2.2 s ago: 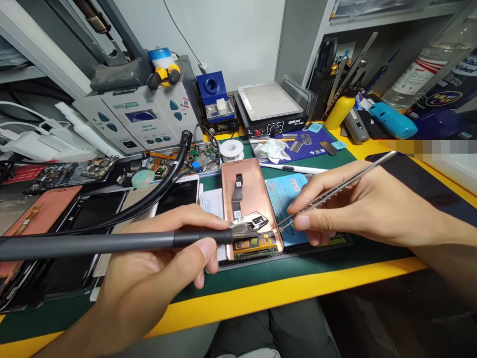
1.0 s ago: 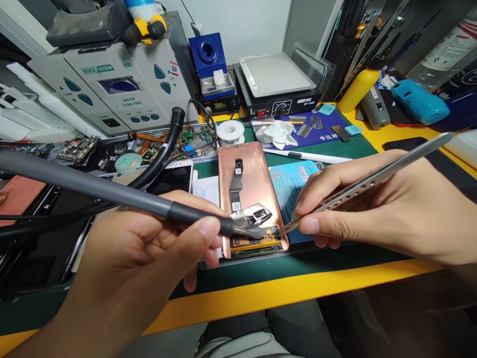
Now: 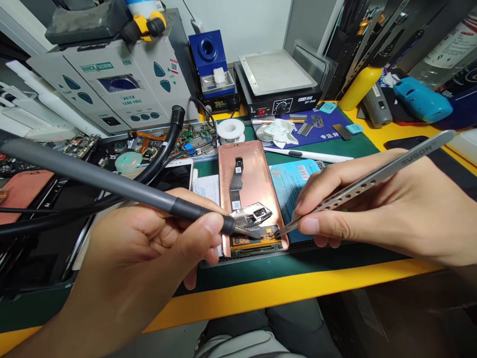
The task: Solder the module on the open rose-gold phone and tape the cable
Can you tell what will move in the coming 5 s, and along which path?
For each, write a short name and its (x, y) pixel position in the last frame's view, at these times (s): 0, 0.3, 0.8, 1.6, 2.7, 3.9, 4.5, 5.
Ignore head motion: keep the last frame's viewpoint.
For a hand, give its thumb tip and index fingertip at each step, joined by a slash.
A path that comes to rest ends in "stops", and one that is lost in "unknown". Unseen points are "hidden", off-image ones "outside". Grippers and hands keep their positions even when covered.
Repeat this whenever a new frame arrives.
gray soldering iron: (125, 187) (124, 187) (124, 187) (123, 186) (120, 187) (118, 186) (113, 185) (114, 188)
perforated metal tweezers: (363, 184) (363, 184) (362, 186) (363, 190) (370, 206) (371, 206) (373, 206) (376, 206)
left hand: (219, 215)/(213, 247) (221, 216)/(214, 248) (220, 214)/(213, 246) (217, 215)/(214, 244) (217, 213)/(214, 240) (223, 217)/(221, 229) (222, 215)/(224, 229) (223, 218)/(225, 226)
right hand: (296, 253)/(300, 229) (294, 253)/(297, 229) (288, 250)/(288, 226) (291, 253)/(292, 232) (285, 239)/(293, 241) (285, 246)/(292, 244) (285, 254)/(289, 244) (292, 257)/(295, 248)

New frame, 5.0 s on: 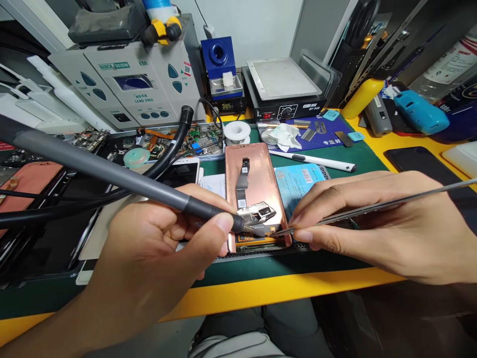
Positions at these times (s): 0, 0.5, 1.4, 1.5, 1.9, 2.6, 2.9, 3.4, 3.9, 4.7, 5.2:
left hand: (231, 215)/(232, 222) (228, 217)/(231, 222) (221, 216)/(234, 224) (221, 217)/(235, 224) (223, 216)/(234, 223) (224, 214)/(233, 221) (225, 214)/(230, 218) (224, 213)/(231, 219) (224, 217)/(234, 222) (225, 216)/(235, 223) (217, 215)/(234, 223)
right hand: (295, 253)/(299, 245) (290, 244)/(294, 242) (290, 241)/(295, 243) (291, 239)/(297, 242) (291, 239)/(296, 240) (293, 241)/(298, 242) (290, 242)/(294, 244) (291, 243)/(295, 245) (288, 242)/(291, 242) (294, 245)/(296, 242) (291, 242)/(297, 241)

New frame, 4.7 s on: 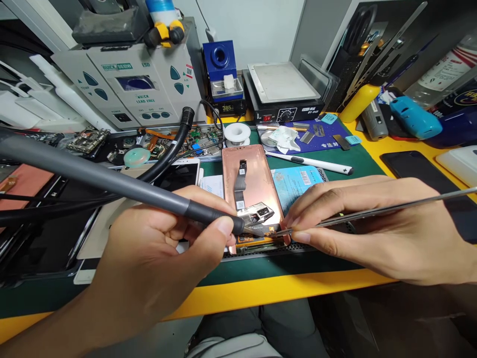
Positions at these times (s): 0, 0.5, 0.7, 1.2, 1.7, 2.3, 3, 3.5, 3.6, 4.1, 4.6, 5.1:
gray soldering iron: (133, 189) (132, 187) (132, 187) (132, 187) (132, 186) (132, 188) (132, 190) (132, 193) (131, 197) (123, 217) (122, 212) (123, 211)
perforated metal tweezers: (375, 212) (375, 212) (375, 211) (374, 209) (373, 211) (373, 209) (374, 210) (375, 211) (375, 210) (378, 220) (388, 229) (389, 229)
left hand: (225, 216)/(235, 224) (217, 216)/(233, 224) (217, 213)/(233, 221) (222, 218)/(234, 223) (220, 218)/(233, 223) (222, 217)/(230, 221) (222, 217)/(231, 221) (220, 215)/(237, 222) (219, 218)/(236, 224) (224, 224)/(241, 235) (223, 224)/(240, 231) (224, 224)/(237, 231)

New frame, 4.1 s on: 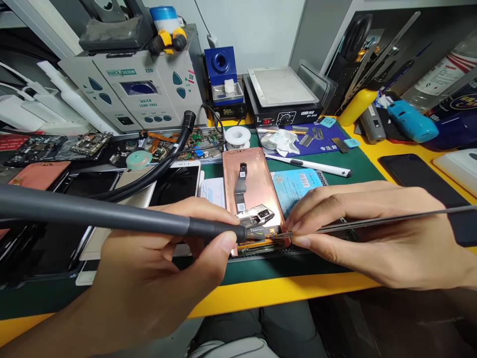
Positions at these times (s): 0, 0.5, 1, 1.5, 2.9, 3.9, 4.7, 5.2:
gray soldering iron: (128, 218) (128, 213) (128, 212) (130, 210) (128, 199) (116, 199) (112, 168) (118, 141)
perforated metal tweezers: (374, 222) (384, 230) (385, 231) (385, 230) (374, 217) (362, 158) (357, 138) (351, 121)
left hand: (225, 226)/(242, 236) (224, 225)/(241, 232) (225, 225)/(238, 233) (225, 224)/(240, 232) (224, 219)/(233, 221) (217, 214)/(224, 215) (183, 180)/(189, 192) (183, 154)/(196, 149)
right hand: (293, 245)/(292, 247) (295, 246)/(296, 251) (296, 243)/(296, 248) (294, 247)/(296, 252) (292, 237)/(296, 243) (315, 168)/(332, 180) (330, 127)/(314, 133) (320, 122)/(305, 126)

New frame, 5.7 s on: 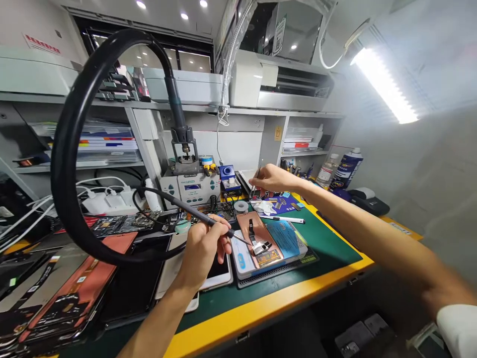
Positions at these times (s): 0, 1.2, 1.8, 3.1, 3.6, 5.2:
gray soldering iron: (199, 216) (205, 221) (213, 190) (171, 171) (167, 165) (223, 182)
left hand: (229, 217)/(228, 216) (228, 221)/(226, 218) (235, 219)/(233, 219) (171, 199)/(159, 191) (166, 199)/(153, 194) (225, 214)/(212, 210)
right hand: (248, 181)/(248, 182) (276, 195)/(273, 198) (287, 222)/(304, 230) (235, 196)/(235, 193) (228, 180)/(230, 179) (265, 199)/(264, 197)

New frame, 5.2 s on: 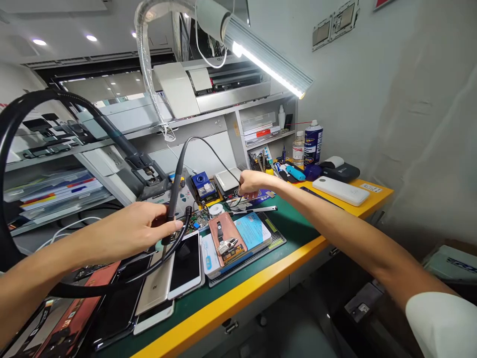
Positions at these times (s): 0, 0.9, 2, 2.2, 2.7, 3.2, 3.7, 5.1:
gray soldering iron: (174, 197) (249, 190) (273, 253) (270, 237) (257, 194) (244, 197) stops
perforated metal tweezers: hidden hidden (253, 179) (224, 168) (165, 237) (176, 260) (181, 272) (191, 271)
left hand: (181, 226)/(171, 225) (241, 230)/(238, 221) (255, 183)/(252, 177) (230, 169)/(227, 164) (172, 236)/(178, 231) (189, 258)/(195, 253) (199, 269)/(205, 257) (208, 273)/(219, 253)
right hand: (233, 197)/(235, 195) (227, 203)/(244, 217) (266, 242)/(267, 264) (263, 229)/(264, 243) (247, 193)/(249, 197) (236, 197)/(235, 202) (239, 208)/(238, 215) (237, 216)/(239, 221)

